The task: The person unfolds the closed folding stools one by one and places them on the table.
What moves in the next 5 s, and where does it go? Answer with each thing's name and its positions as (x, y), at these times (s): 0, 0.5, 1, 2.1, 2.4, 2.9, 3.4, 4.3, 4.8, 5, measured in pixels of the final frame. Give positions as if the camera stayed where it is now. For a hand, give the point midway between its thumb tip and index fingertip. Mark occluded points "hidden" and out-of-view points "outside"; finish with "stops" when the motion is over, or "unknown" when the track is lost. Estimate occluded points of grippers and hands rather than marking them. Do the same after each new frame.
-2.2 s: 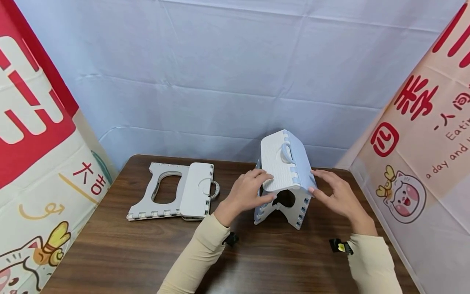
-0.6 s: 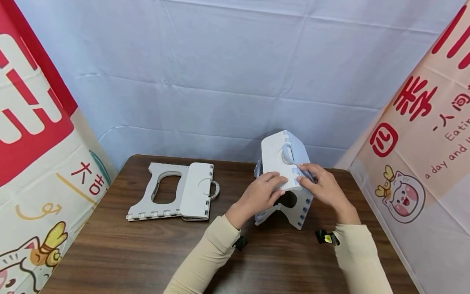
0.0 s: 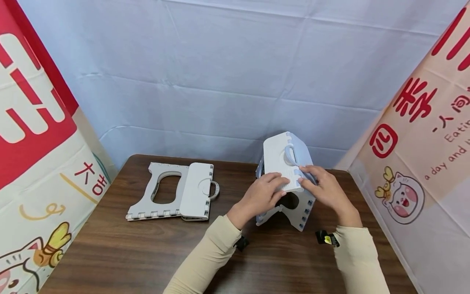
left hand: (293, 187) (292, 187) (293, 188) (295, 188) (296, 188) (296, 188) (296, 187) (297, 189) (283, 192) (274, 191)

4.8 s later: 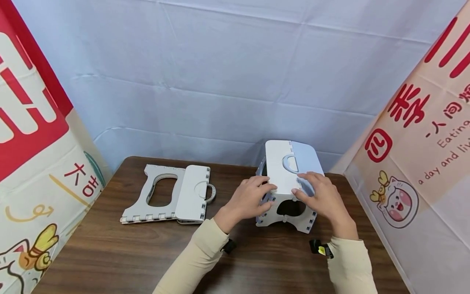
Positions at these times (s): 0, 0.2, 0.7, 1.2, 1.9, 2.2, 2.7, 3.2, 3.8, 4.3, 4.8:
left hand: (279, 195) (270, 194) (254, 195) (240, 194) (225, 194) (218, 197) (208, 200) (198, 204) (185, 202) (176, 209) (172, 212)
right hand: (302, 184) (298, 185) (285, 185) (268, 186) (246, 190) (238, 193) (229, 202) (221, 207) (215, 210) (211, 212) (207, 213)

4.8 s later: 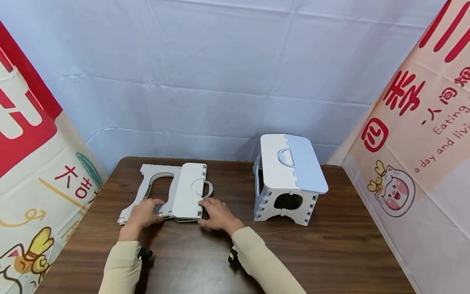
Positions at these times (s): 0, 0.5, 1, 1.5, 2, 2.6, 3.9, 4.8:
light grey folding stool: (168, 193) (168, 193) (168, 193) (168, 193) (168, 193) (169, 192) (176, 189) (178, 185)
left hand: (169, 210) (168, 211) (153, 209) (141, 218) (141, 216) (141, 215) (146, 216) (152, 215)
right hand: (204, 211) (203, 210) (203, 209) (205, 208) (205, 208) (205, 207) (205, 201) (205, 194)

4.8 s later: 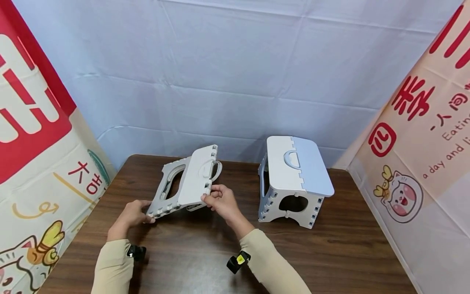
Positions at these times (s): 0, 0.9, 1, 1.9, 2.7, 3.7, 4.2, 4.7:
light grey folding stool: (185, 184) (187, 181) (188, 180) (192, 176) (195, 174) (196, 172) stops
left hand: (159, 212) (159, 212) (160, 212) (169, 212) (175, 211) (180, 211) (183, 210) (186, 212)
right hand: (211, 193) (209, 188) (209, 188) (211, 181) (209, 178) (209, 175) (206, 172) (203, 169)

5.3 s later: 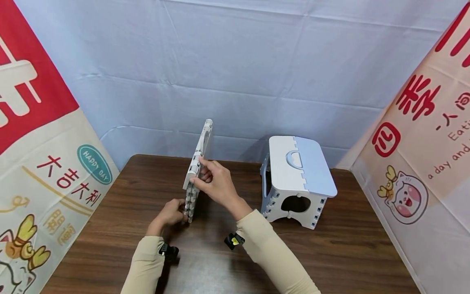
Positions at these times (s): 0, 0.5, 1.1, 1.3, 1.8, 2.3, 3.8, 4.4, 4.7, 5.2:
left hand: (192, 214) (196, 214) (195, 215) (197, 215) (199, 208) (198, 199) stops
right hand: (201, 169) (198, 167) (194, 166) (194, 167) (195, 168) (196, 168) (205, 176) (205, 185) (203, 186) (199, 195)

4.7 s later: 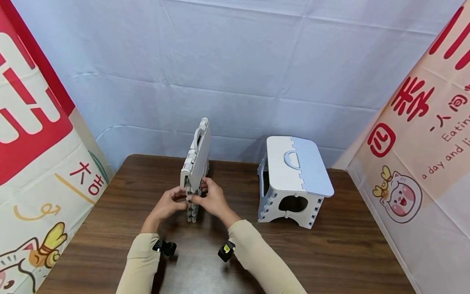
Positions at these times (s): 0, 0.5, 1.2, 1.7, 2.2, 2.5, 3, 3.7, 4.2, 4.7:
left hand: (196, 198) (195, 198) (196, 198) (194, 199) (192, 199) (190, 199) (188, 199) (185, 197) (182, 197) (179, 196)
right hand: (201, 186) (197, 195) (198, 195) (201, 196) (203, 197) (204, 198) (205, 198) stops

